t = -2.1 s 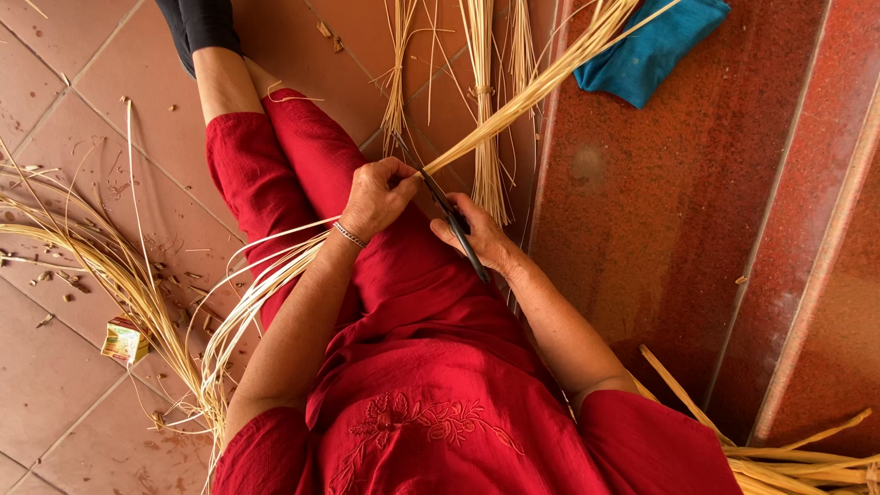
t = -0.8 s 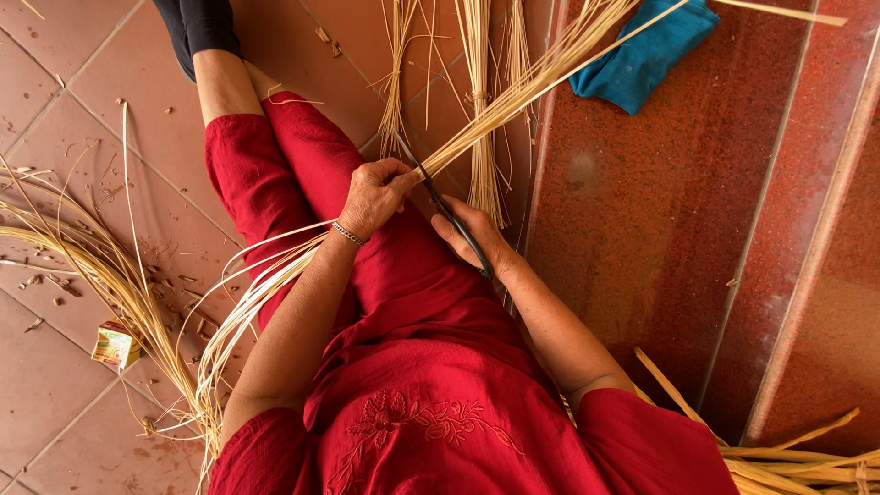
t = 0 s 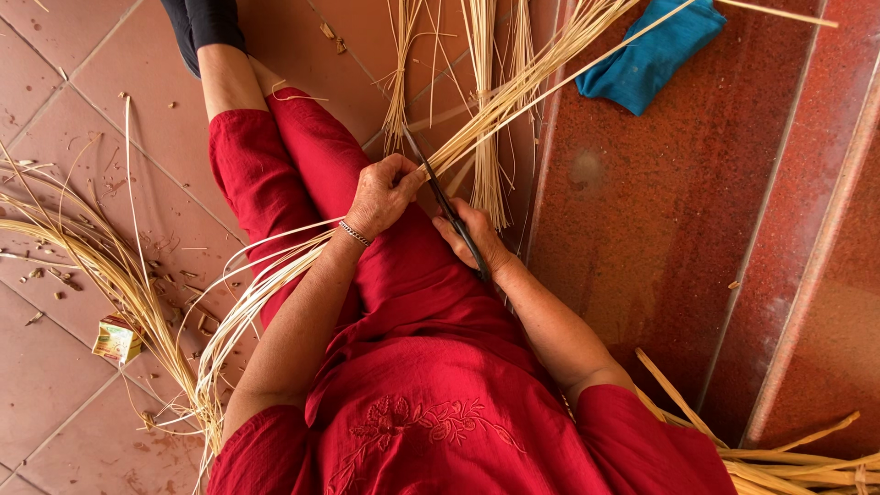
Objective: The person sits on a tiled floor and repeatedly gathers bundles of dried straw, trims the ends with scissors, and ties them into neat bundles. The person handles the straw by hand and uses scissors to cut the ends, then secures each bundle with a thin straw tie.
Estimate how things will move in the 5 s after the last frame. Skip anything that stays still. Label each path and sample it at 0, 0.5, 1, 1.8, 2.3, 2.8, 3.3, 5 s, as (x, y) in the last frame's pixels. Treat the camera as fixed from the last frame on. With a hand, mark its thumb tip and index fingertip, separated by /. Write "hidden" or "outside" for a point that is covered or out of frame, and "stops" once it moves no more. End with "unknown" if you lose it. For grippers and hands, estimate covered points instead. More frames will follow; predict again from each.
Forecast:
black-handled scissors: (445, 206) (448, 206) (450, 205) (452, 209) (478, 217) (636, 209) (636, 216) (636, 216)
bundle of thin pale straw: (410, 179) (322, 245) (293, 261) (295, 257) (285, 257) (208, 264) (209, 328) (177, 175)
left hand: (420, 172)/(415, 177) (427, 177)/(423, 185) (426, 178)/(428, 182) (426, 180)/(427, 180) (419, 178)/(416, 177) (331, 187)/(340, 178) (369, 198)/(351, 132) (38, 372)/(31, 384)
right hand: (437, 220)/(441, 214) (435, 219)/(440, 206) (442, 225)/(448, 218) (442, 225)/(451, 218) (461, 235)/(477, 212) (611, 229)/(648, 206) (528, 179)/(528, 156) outside

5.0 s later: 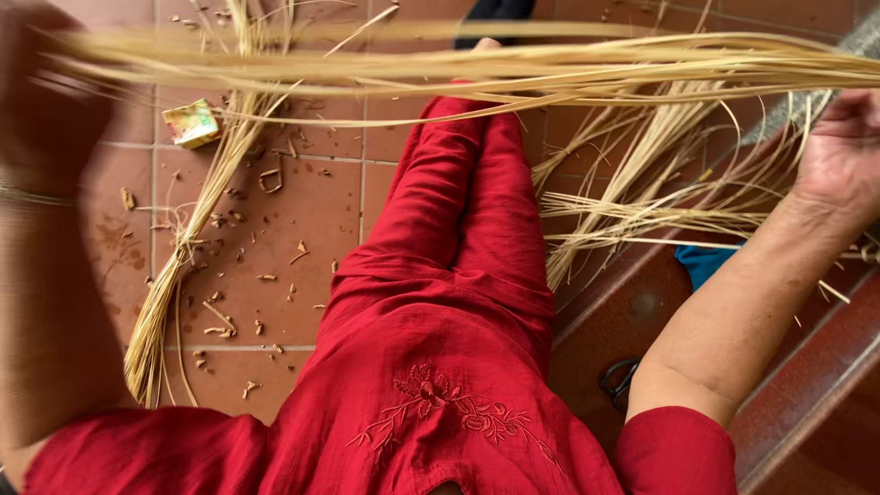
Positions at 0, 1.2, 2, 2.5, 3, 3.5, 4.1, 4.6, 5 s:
bundle of thin pale straw: (440, 66) (520, 195) (464, 121) (485, 103) (475, 105) (463, 117) (403, 132) (365, 155) (317, 162)
single long straw strand: (797, 235) (797, 235) (797, 235) (807, 232) (791, 241) (624, 145) (485, 132) (448, 155) (416, 162)
left hand: (148, 73)/(133, 75) (387, 211)/(389, 212) (389, 135)/(392, 144) (427, 120)/(431, 136) (445, 120)/(443, 137) (445, 124)/(445, 141) (355, 162)/(351, 175) (319, 190)/(319, 193) (262, 201)/(268, 201)
right hand: outside (831, 195)/(820, 196) (703, 196)/(691, 202) (713, 254)/(705, 259) (859, 305)/(842, 300) (604, 158)/(602, 156) (496, 133)/(472, 127) (475, 141)/(456, 136) (438, 147)/(431, 141)

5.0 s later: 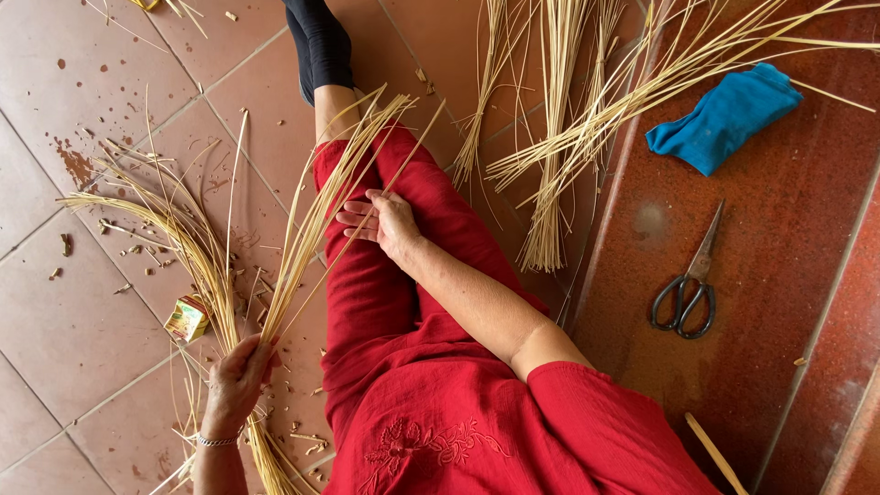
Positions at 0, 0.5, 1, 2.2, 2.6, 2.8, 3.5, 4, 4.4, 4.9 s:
bundle of thin pale straw: (289, 282) (293, 286) (295, 289) (336, 278) (355, 254) (368, 269) (374, 260) (331, 262) (376, 233) (433, 223)
left hand: (269, 346)/(276, 339) (259, 364)/(270, 367) (257, 371)/(269, 369) (282, 373)/(298, 376) (280, 359)/(295, 360) (284, 363)/(297, 364) (277, 359)/(289, 355) (311, 300)/(322, 302) (358, 270)/(372, 273) (368, 249)/(400, 275)
right hand: (373, 191)/(365, 190) (345, 186)/(332, 186) (346, 187)/(326, 189) (372, 146)/(356, 144) (430, 130)/(412, 121) (462, 146)/(455, 137) (492, 117)/(493, 113) (565, 45)/outside (389, 215)/(363, 196) (523, 131)/(516, 138)

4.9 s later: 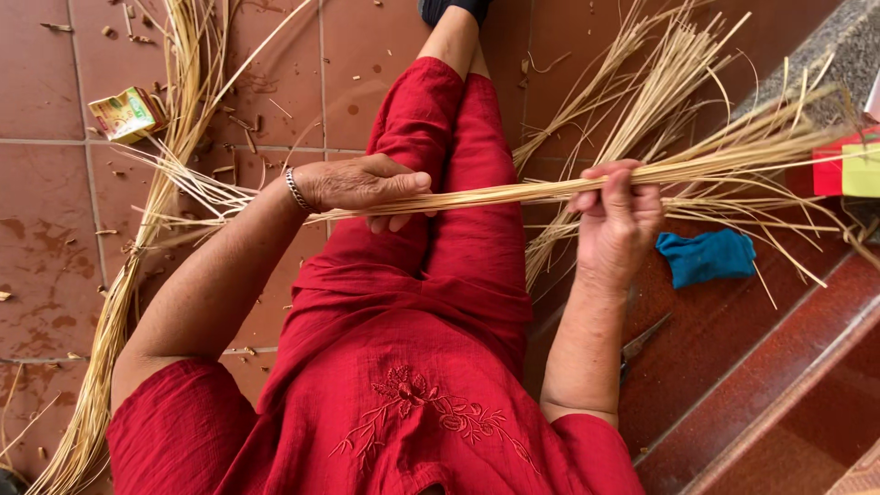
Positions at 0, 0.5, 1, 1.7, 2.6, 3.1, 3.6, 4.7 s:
black-handled scissors: (635, 346) (635, 346) (635, 346) (635, 346) (635, 346) (602, 356) (627, 369) (528, 264)
bundle of thin pale straw: (495, 195) (550, 211) (565, 232) (549, 231) (531, 228) (527, 219) (525, 224) (498, 214)
left hand: (427, 178)/(423, 220) (433, 204)/(447, 199) (486, 216)/(484, 212) (488, 205)/(484, 200) (489, 210)/(484, 209) (482, 204)/(474, 206) (491, 209)/(482, 212) (489, 211)/(485, 210)
right hand: (624, 174)/(611, 175) (745, 221)/(729, 219) (772, 267)/(759, 266) (642, 246)/(633, 245) (647, 272)/(627, 270) (553, 363)/(577, 367) (586, 363)/(577, 354) (502, 271)/(478, 255)

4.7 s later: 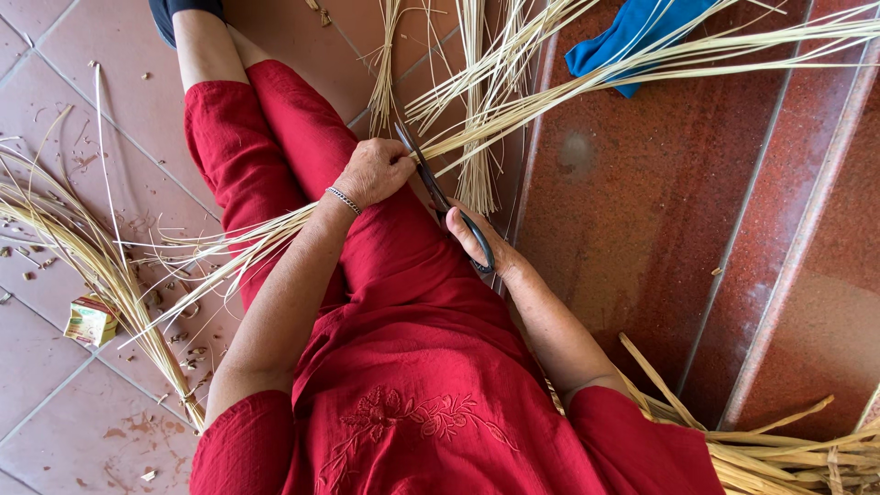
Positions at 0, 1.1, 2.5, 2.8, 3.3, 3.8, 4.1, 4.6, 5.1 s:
black-handled scissors: (443, 203) (437, 193) (440, 189) (439, 188) (479, 226) (622, 214) (625, 213) (508, 290) (508, 290)
bundle of thin pale straw: (419, 154) (410, 154) (294, 225) (285, 226) (266, 231) (233, 190) (280, 166) (318, 158) (329, 113)
left hand: (408, 160)/(408, 159) (409, 153)/(408, 163) (418, 157)/(419, 160) (420, 161)/(421, 164) (406, 157)/(408, 157) (388, 172)/(399, 164) (438, 188)/(443, 179) (482, 195)/(486, 175) (432, 231)/(426, 212)
right hand: (452, 209)/(436, 202) (425, 209)/(435, 210) (434, 205)/(437, 197) (428, 202)/(431, 197) (481, 254)/(470, 221) (604, 231)/(643, 209) (629, 194)/(655, 173) (388, 203)/(374, 178) (384, 153)/(386, 160)

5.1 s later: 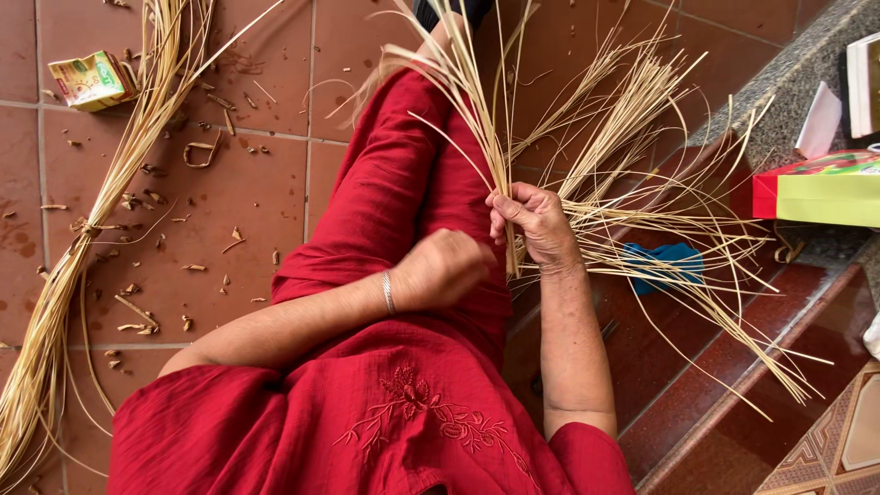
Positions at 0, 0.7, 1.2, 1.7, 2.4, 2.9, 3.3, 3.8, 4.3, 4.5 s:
bundle of thin pale straw: (488, 144) (457, 131) (460, 127) (615, 93) (356, 136) (363, 136) (356, 134) (360, 125) (390, 116) (410, 122)
short thin straw tie: hidden hidden hidden (327, 128) (324, 161) (401, 175) (396, 200) (396, 189) (404, 177) (407, 180)
left hand: (481, 274)/(489, 259) (465, 190)/(470, 187) (344, 87)/(303, 40) (318, 133)/(322, 136) (378, 164)/(388, 145) (382, 189)/(390, 182) (394, 193)/(405, 176) (396, 183)/(401, 165) (398, 182)/(398, 181) (396, 184)/(394, 180)
right hand: (497, 199)/(489, 203) (487, 205)/(479, 207) (499, 216)/(489, 220) (589, 168)/(567, 158) (403, 191)/(383, 165) (405, 185)/(397, 164) (405, 181)/(397, 157) (405, 180)/(395, 152) (410, 177)/(397, 163) (414, 173)/(405, 167)

